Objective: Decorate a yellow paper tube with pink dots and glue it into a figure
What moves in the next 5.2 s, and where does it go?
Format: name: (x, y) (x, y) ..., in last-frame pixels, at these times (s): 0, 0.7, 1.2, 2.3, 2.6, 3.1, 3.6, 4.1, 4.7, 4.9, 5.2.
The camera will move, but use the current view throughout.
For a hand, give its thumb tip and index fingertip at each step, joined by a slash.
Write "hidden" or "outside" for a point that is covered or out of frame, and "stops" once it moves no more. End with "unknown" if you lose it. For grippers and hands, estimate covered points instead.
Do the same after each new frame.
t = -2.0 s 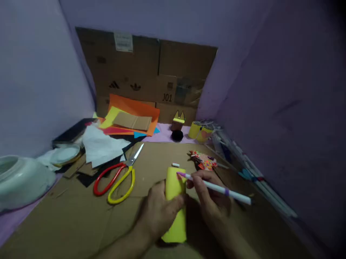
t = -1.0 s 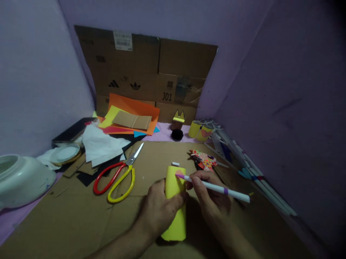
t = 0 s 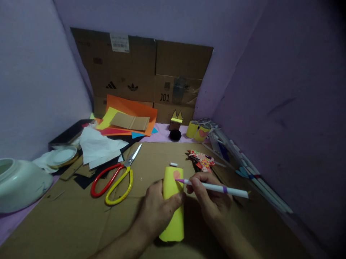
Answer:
yellow paper tube: (174, 201) (173, 202) (174, 202) (173, 201) (173, 202) (173, 202) (173, 203) (173, 202) (165, 192) (169, 187) (168, 191)
white marker with pink tip: (211, 187) (215, 184) (216, 182) (225, 181) (221, 180) (217, 185) (219, 187) (215, 186) (188, 189) (192, 186) (192, 188)
left hand: (183, 193)/(180, 192) (184, 193)/(178, 193) (185, 194)/(178, 194) (185, 193)/(176, 194) (185, 194)/(176, 192) (184, 195)/(177, 193) (184, 194)/(177, 192) (184, 195)/(178, 192) (174, 178)/(170, 177) (180, 190)/(175, 174) (178, 195)/(176, 176)
right hand: (192, 179)/(189, 188) (198, 175)/(195, 185) (199, 173)/(196, 183) (208, 168)/(201, 167) (208, 168)/(198, 162) (197, 176)/(192, 176) (198, 174)/(191, 179) (197, 175)/(190, 179) (171, 200)/(176, 171) (172, 194)/(177, 171) (174, 197)/(177, 171)

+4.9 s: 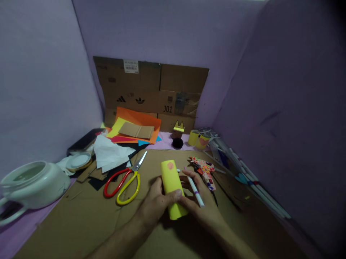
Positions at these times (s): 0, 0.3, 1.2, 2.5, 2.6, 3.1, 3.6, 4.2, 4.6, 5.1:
yellow paper tube: (173, 189) (173, 191) (178, 198) stops
white marker with pink tip: (194, 187) (194, 189) (214, 185) (209, 185) stops
left hand: (183, 190)/(178, 178) (182, 194)/(180, 179) (186, 204)/(181, 188) (186, 202)/(182, 188) stops
right hand: (176, 194)/(180, 174) (178, 196)/(180, 174) (201, 180)/(193, 188) (195, 181)/(189, 185) (194, 181)/(188, 186) (195, 181)/(189, 185) (194, 181)/(187, 189) (194, 181)/(189, 186) stops

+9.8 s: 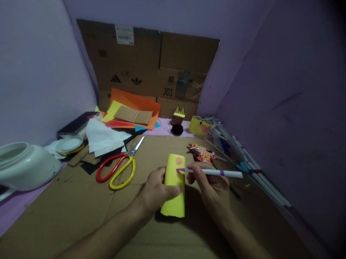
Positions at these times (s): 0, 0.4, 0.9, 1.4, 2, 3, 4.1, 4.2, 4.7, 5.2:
white marker with pink tip: (209, 172) (212, 170) (214, 170) (214, 170) (211, 172) (209, 174) (216, 171) (214, 172) (211, 173) (210, 173)
right hand: (194, 167)/(188, 171) (196, 164)/(190, 170) (198, 163)/(193, 170) (198, 165)/(194, 175) (196, 166)/(190, 177) (193, 168)/(187, 177) (202, 165)/(194, 172) (199, 167)/(190, 172) stops

